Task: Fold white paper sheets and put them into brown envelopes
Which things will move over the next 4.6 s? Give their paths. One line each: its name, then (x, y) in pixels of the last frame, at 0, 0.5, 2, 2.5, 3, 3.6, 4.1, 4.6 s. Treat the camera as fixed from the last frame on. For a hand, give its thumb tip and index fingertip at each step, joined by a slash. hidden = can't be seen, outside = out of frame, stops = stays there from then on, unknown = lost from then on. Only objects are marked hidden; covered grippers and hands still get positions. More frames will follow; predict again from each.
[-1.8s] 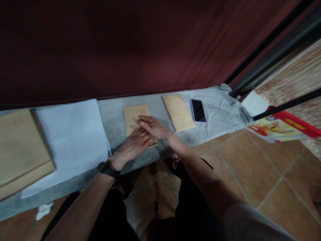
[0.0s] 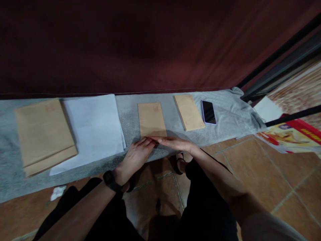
left hand: (149, 148)/(156, 144) (151, 148)/(154, 149) (147, 152)/(153, 144) (152, 155)/(152, 142) (139, 151)/(146, 142) (136, 147)/(143, 142) (149, 150)/(149, 138) (151, 155)/(152, 140)
right hand: (158, 141)/(148, 140) (155, 120)/(153, 112) (154, 162)/(152, 145) (155, 160)/(155, 143) (160, 154)/(160, 140) (159, 156)/(161, 138) (158, 154)/(160, 138) (150, 167)/(151, 147)

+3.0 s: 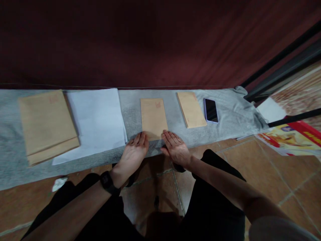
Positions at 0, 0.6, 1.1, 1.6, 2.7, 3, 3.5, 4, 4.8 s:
left hand: (141, 146)/(147, 137) (137, 142)/(144, 137) (151, 145)/(150, 133) (152, 151)/(153, 136) (152, 151)/(154, 136) (153, 150)/(154, 135) (155, 150)/(148, 135) (152, 146)/(140, 135) (154, 152)/(156, 137)
right hand: (161, 150)/(162, 136) (160, 151)/(163, 134) (159, 150)/(161, 134) (151, 162)/(153, 142) (153, 153)/(155, 138) (155, 149)/(157, 136) (157, 148)/(164, 134) (159, 147)/(167, 134) (150, 152)/(152, 137)

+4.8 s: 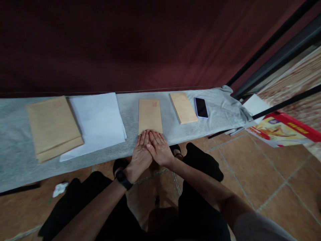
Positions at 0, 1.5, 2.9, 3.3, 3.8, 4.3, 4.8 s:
left hand: (152, 148)/(152, 134) (147, 146)/(149, 133) (150, 143)/(144, 132) (149, 143)/(142, 131) (148, 141)/(140, 129) (151, 147)/(153, 134) (149, 146)/(149, 133)
right hand: (147, 146)/(149, 134) (148, 146)/(150, 133) (155, 143)/(157, 131) (157, 142)/(160, 130) (159, 140)/(162, 129) (149, 148)/(149, 135) (150, 146)/(150, 134)

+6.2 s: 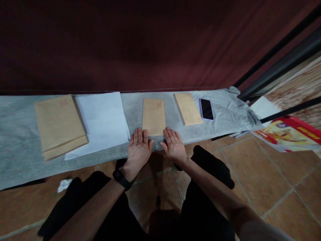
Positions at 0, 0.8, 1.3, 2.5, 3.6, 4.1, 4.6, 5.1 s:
brown paper envelope: (154, 116) (154, 117) (154, 117) (155, 116) (147, 118) stops
left hand: (151, 141)/(146, 131) (149, 138)/(146, 131) (149, 138)/(147, 132) (156, 132)/(154, 122) (144, 128)/(140, 118) (155, 123)/(153, 113) (154, 109)/(152, 102) (159, 123)/(159, 114)

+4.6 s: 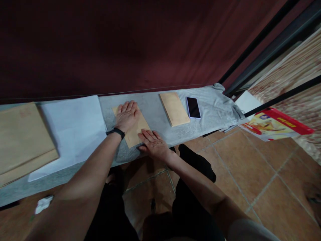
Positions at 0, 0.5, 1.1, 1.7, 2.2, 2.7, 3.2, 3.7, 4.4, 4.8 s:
left hand: (137, 111)/(136, 104) (144, 126)/(144, 117) (148, 138)/(150, 127) (154, 148)/(153, 136) (151, 149)/(153, 140) (141, 130)/(141, 120) (137, 114)/(136, 106) (142, 125)/(143, 116) (148, 139)/(149, 129) (152, 145)/(150, 132)
right hand: (140, 147)/(139, 135) (147, 139)/(143, 138) (151, 134)/(149, 135) (151, 133)/(148, 134) (145, 134)/(143, 133) (149, 136)/(144, 132) (149, 137)/(144, 133) (149, 136)/(145, 134) (151, 135)/(148, 134) (152, 133)/(151, 135)

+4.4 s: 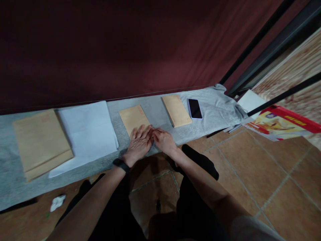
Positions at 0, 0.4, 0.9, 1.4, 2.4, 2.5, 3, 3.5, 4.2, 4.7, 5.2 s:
left hand: (152, 139)/(153, 130) (155, 145)/(154, 133) (159, 150)/(157, 137) (159, 158)/(157, 142) (148, 135)/(151, 127) (145, 130)/(146, 122) (141, 114)/(138, 107) (143, 116)/(144, 110) (154, 139)/(155, 129) (162, 151)/(159, 137) (162, 156)/(160, 143)

